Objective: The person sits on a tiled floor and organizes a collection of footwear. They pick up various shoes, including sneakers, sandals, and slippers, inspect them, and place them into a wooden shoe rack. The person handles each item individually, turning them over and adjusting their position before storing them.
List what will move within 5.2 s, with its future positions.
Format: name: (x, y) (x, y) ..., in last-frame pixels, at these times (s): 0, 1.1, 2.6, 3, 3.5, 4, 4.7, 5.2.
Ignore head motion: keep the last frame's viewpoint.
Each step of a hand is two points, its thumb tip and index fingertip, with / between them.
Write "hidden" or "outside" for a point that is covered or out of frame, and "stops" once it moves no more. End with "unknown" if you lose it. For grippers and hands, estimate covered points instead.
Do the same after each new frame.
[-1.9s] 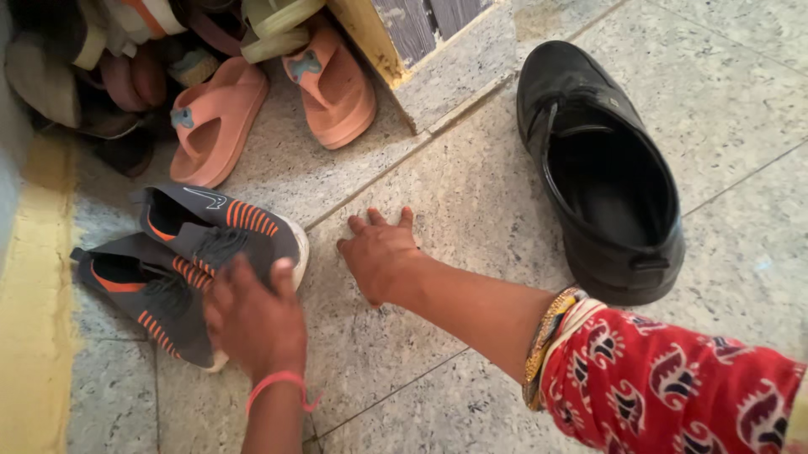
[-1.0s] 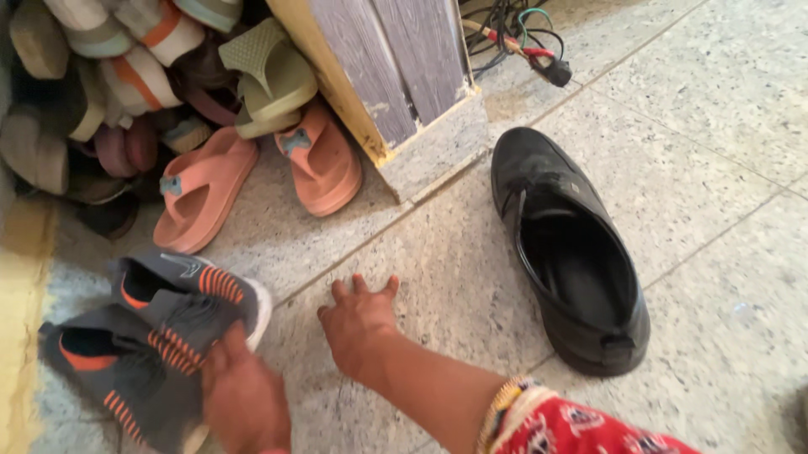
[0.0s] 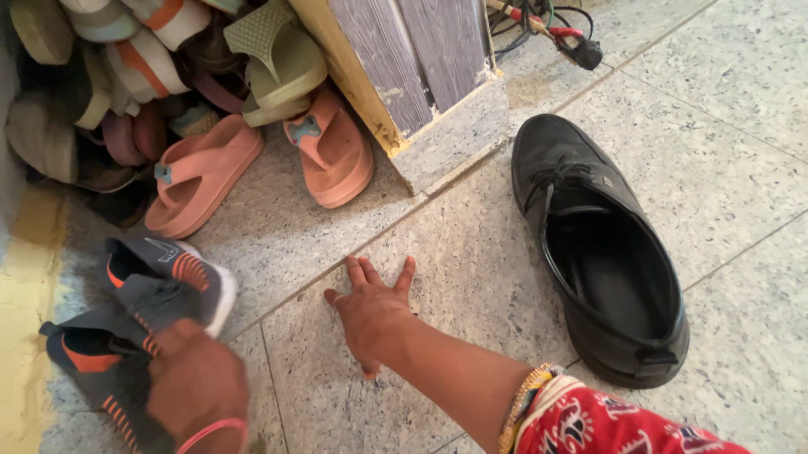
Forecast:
grey sneaker with orange stripes: (167, 288) (127, 352) (210, 226) (198, 228) stops
grey sneaker with orange stripes: (107, 376) (107, 376) (107, 376) (107, 376) (107, 376) (87, 426) (94, 357) (146, 175)
left hand: (204, 341)/(188, 344) (102, 443)/(64, 407) (231, 274)/(203, 293) (253, 289)/(220, 265) (297, 342)/(256, 300) (232, 441)/(151, 416) (176, 386)/(140, 386) (188, 248)/(161, 229)
right hand: (375, 378)/(327, 291) (367, 375)/(330, 301) (364, 364)/(346, 284) (376, 346)/(356, 281) (358, 386)/(340, 306) (304, 452)/(279, 379) (304, 447)/(277, 372) (312, 427)/(282, 364)

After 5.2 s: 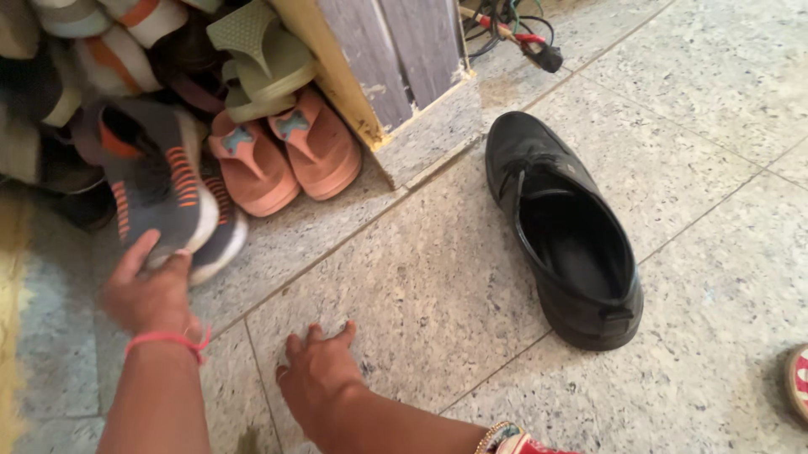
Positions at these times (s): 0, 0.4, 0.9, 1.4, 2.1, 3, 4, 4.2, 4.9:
grey sneaker with orange stripes: (151, 177) (166, 164) (166, 158) (147, 175) stops
black leather shoe: (563, 230) (563, 230) (563, 230) (563, 230) (563, 230) (619, 204) (434, 329) (411, 359) (399, 332)
left hand: (186, 251)/(158, 232) (204, 234)/(164, 226) (253, 257)/(215, 221) (362, 303)/(323, 275) (464, 244)/(426, 236) (567, 144)/(549, 151) (384, 297)/(372, 286) (354, 339)/(345, 321) (369, 345)/(327, 311)
right hand: (315, 425)/(282, 365) (323, 401)/(284, 332) (337, 366)/(305, 315) (380, 317)/(362, 279) (483, 260)/(482, 246) (640, 169)/(630, 134) (478, 347)/(439, 256) (452, 371)/(410, 281) (435, 344)/(404, 269)

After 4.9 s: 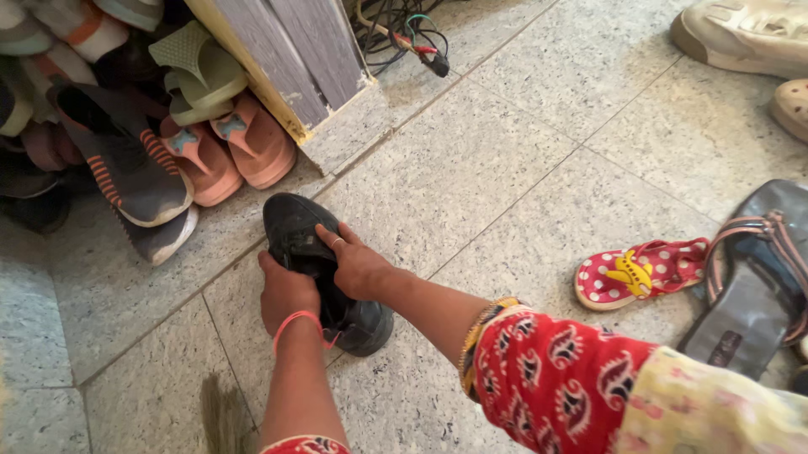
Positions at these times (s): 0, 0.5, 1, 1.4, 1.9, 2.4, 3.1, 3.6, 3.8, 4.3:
black leather shoe: (322, 271) (322, 278) (314, 289) (280, 313) (276, 308) (275, 294) (267, 295) (266, 299) (251, 291) (215, 267)
left hand: (297, 277)/(266, 257) (265, 275)/(273, 270) (260, 303)/(274, 296) (219, 332)/(237, 323) (214, 332)/(236, 317) (218, 313)/(232, 315) (215, 311)/(233, 311) (218, 327)/(220, 313) (201, 329)/(199, 317) (146, 308)/(157, 290)
right hand: (345, 274)/(323, 225) (326, 260)/(327, 233) (322, 266)/(323, 247) (281, 300)/(285, 269) (288, 299)/(289, 268) (284, 283)/(283, 254) (271, 288)/(278, 253) (285, 320)/(284, 267) (269, 315)/(270, 257) (221, 302)/(247, 233)

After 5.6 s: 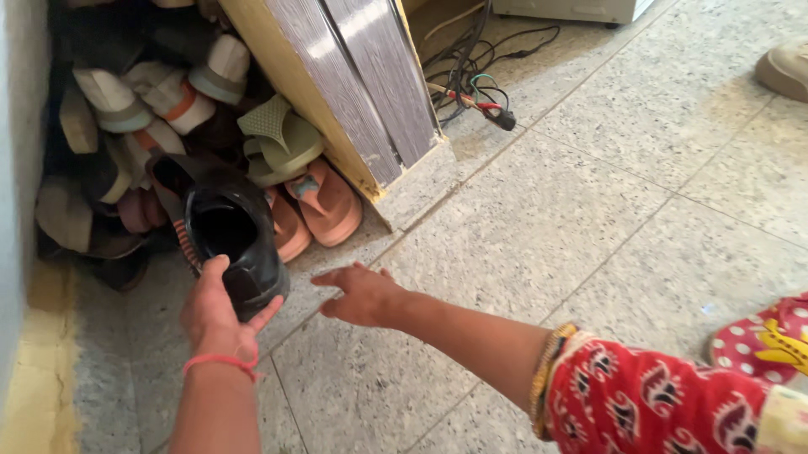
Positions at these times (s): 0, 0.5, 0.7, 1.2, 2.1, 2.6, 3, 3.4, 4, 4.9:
black leather shoe: (230, 237) (223, 195) (214, 192) (233, 177) (225, 181) (228, 184) (232, 182) hidden hidden hidden
left hand: (217, 257)/(225, 263) (223, 208)/(199, 224) (252, 220)/(180, 215) (259, 223)/(224, 200) (282, 264)/(234, 206) (304, 249)/(252, 207) (386, 261)/(350, 220) (505, 235)/(486, 205) (547, 249)/(520, 234) (567, 296)/(542, 263)
right hand: (326, 314)/(316, 280) (383, 311)/(368, 275) (371, 293)/(361, 257) (331, 253)/(274, 217) (350, 259)/(309, 235) (364, 265)/(340, 237) (451, 237)/(431, 197) (559, 234)/(542, 198) (579, 250)/(553, 215) (631, 318)/(588, 278)

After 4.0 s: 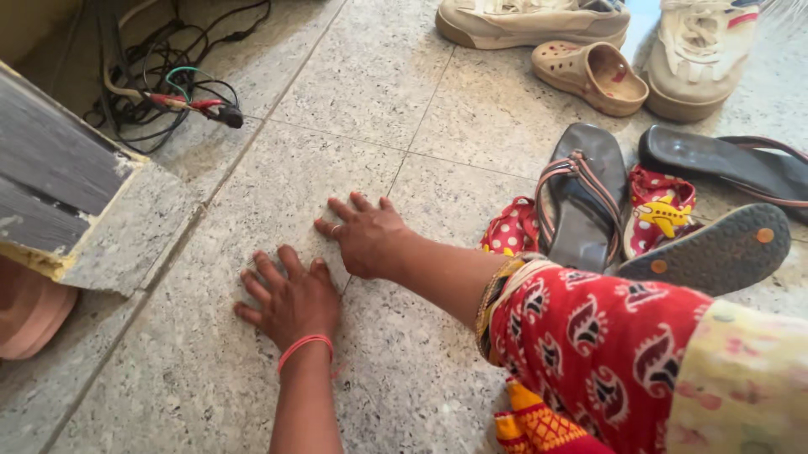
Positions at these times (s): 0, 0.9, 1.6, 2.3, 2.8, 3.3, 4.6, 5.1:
black sandal with striped straps: (583, 199) (583, 199) (583, 199) (502, 232) (385, 270) (385, 270) (304, 340) (319, 344)
black sandal with striped straps: (726, 164) (726, 164) (726, 164) (774, 144) (611, 148) (618, 175) (618, 175) (597, 163)
red polka-dot child's flip-flop: (511, 231) (511, 231) (511, 231) (519, 254) (419, 361) (427, 385) outside outside
red polka-dot child's flip-flop: (659, 212) (659, 212) (659, 212) (659, 212) (659, 212) (509, 227) (488, 275) (474, 278)
left hand: (320, 261)/(287, 253) (345, 312)/(315, 282) (473, 217)/(430, 199) (466, 236)/(446, 231) (341, 297)/(303, 304) (345, 325)/(312, 320) (359, 308)/(321, 286) (417, 267)/(390, 216)
right hand: (348, 254)/(315, 221) (406, 314)/(362, 283) (508, 193)/(490, 161) (476, 217)/(467, 183) (438, 251)/(402, 198) (465, 246)/(428, 208) (447, 286)/(412, 255) (459, 274)/(436, 206)

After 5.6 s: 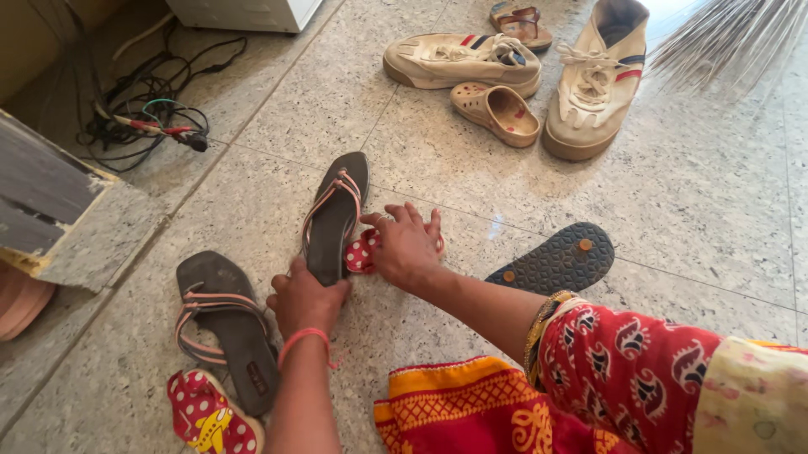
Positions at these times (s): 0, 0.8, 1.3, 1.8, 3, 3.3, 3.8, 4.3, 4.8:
black sandal with striped straps: (227, 330) (227, 330) (240, 285) (256, 279) (275, 273) (277, 271) stops
black sandal with striped straps: (335, 217) (91, 398) (117, 381) (164, 372) (204, 324) (192, 319) (205, 327) (208, 324) (219, 325)
left hand: (347, 285)/(298, 258) (220, 356)/(173, 402) (246, 345)/(186, 375) (261, 357)/(203, 365) (263, 338)/(240, 322) (293, 332)/(258, 306) (292, 338)/(214, 367) (284, 336)/(212, 369) (283, 330)/(221, 352)
right hand: (377, 249)/(363, 218) (294, 379)/(263, 346) (312, 327)/(295, 284) (318, 317)/(301, 294) (325, 318)/(301, 289) (328, 316)/(302, 292) (332, 318)/(306, 290) (323, 321)/(301, 289) (327, 318)/(296, 292)

